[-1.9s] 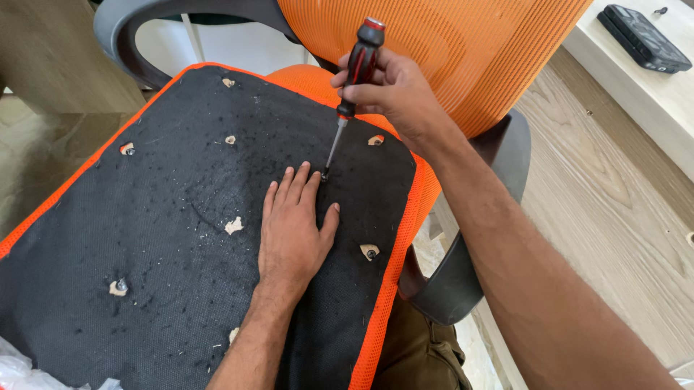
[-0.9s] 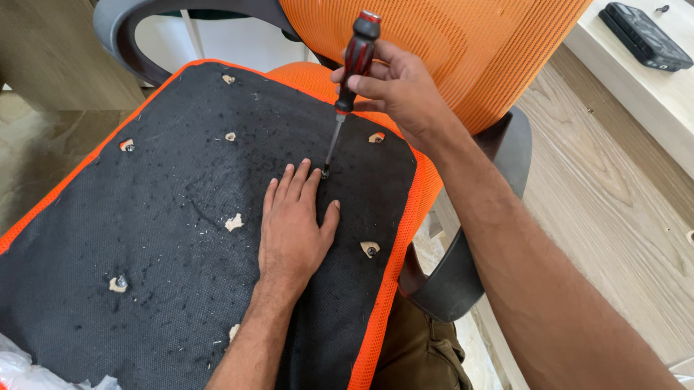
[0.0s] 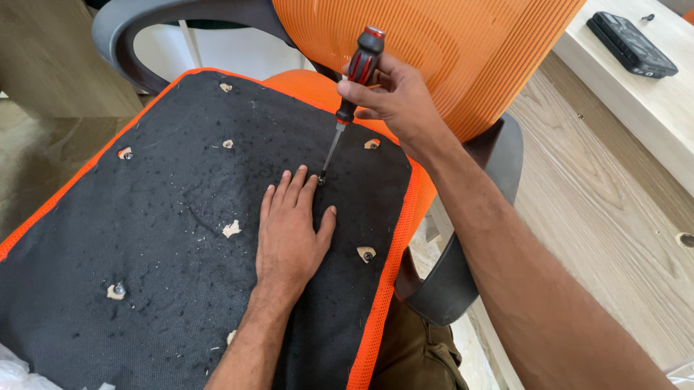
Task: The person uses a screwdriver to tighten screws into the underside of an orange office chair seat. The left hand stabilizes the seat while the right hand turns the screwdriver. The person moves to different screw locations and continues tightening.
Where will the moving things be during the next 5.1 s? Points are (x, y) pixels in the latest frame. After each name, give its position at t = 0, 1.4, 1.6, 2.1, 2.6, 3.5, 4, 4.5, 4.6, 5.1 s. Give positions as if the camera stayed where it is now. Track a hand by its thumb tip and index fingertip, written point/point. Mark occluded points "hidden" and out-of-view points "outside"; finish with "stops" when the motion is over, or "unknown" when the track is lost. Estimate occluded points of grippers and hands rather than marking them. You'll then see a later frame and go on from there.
red and black screwdriver: (352, 95) (354, 100) (351, 96) (354, 98) (349, 95) (363, 101) (348, 105) (358, 80) (356, 86) (351, 93)
right hand: (345, 90)/(350, 71) (340, 110)/(348, 81) (342, 104)/(342, 69) (338, 105)/(347, 77) (345, 105)/(343, 76) (350, 104)/(356, 79) (350, 100)/(350, 72) (358, 71)/(367, 46) (353, 73)/(362, 49) (342, 84)/(352, 55)

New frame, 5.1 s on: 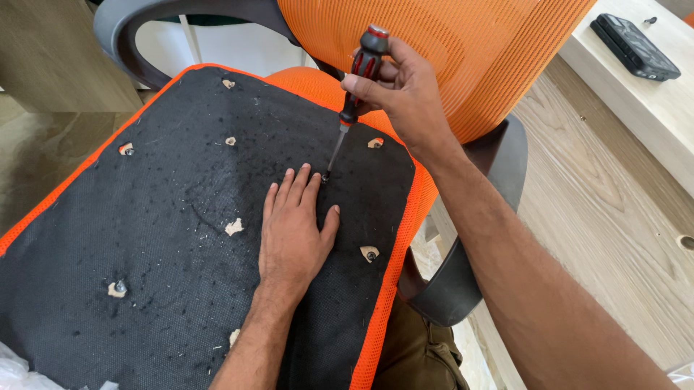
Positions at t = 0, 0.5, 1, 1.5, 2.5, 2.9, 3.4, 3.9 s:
right hand: (348, 82)/(358, 53) (346, 84)/(355, 51) (348, 79)/(363, 47) (348, 84)/(358, 55) (347, 98)/(359, 61) (349, 101)/(365, 63) (351, 99)/(353, 61) (346, 103)/(365, 68)

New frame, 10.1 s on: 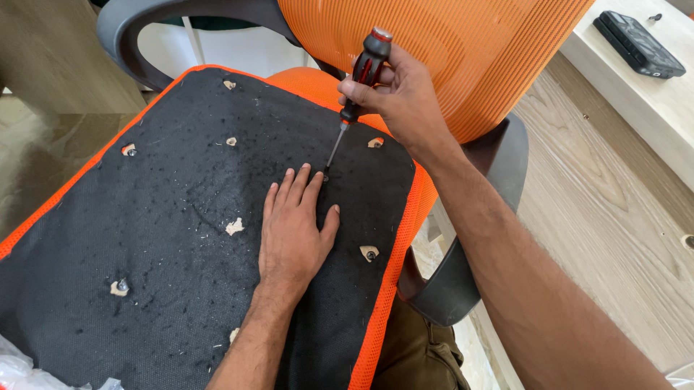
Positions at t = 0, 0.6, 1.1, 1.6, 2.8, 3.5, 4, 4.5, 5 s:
right hand: (347, 86)/(357, 60) (347, 88)/(354, 65) (345, 91)/(349, 67) (338, 95)/(342, 68) (342, 102)/(352, 80) (352, 104)/(364, 81) (349, 104)/(350, 68) (347, 91)/(356, 60) (340, 107)/(338, 67)

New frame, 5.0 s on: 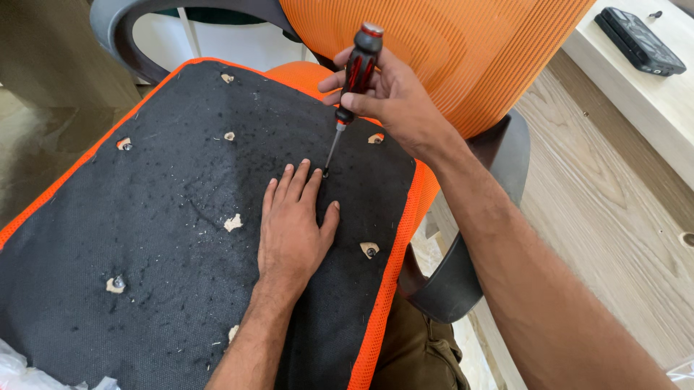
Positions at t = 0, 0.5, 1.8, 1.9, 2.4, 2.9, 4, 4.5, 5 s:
red and black screwdriver: (352, 90) (356, 93) (365, 92) (366, 92) (351, 95) (366, 92) (331, 95) (340, 92) (308, 94)
right hand: (343, 102)/(341, 61) (341, 102)/(354, 65) (352, 98)/(367, 72) (351, 98)/(358, 66) (343, 110)/(350, 77) (357, 91)/(355, 67) (302, 37)/(317, 79) (311, 53)/(347, 86) (258, 70)/(292, 96)

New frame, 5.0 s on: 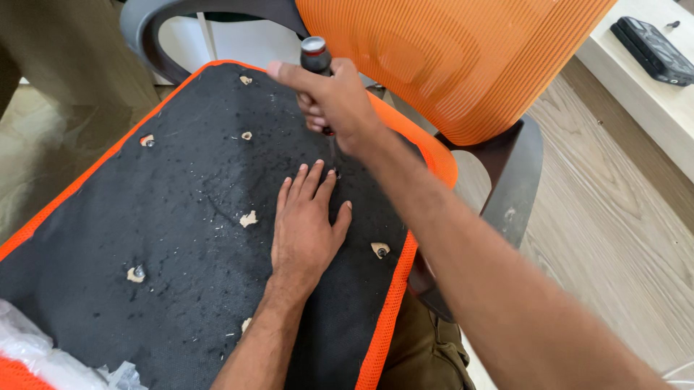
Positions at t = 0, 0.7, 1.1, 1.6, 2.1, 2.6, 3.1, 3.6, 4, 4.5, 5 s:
red and black screwdriver: (324, 97) (335, 94) (349, 108) (359, 102) (372, 105) (358, 100) (371, 94) (360, 94) stops
right hand: (277, 74)/(309, 99) (309, 62)/(316, 90) (313, 90)/(327, 106) (337, 60)/(347, 84) (357, 54)/(364, 94) (332, 70)/(357, 92) (353, 97)/(368, 96) (336, 99)/(352, 82) (343, 95)/(351, 69) (348, 97)/(359, 79) (348, 96)/(355, 72)

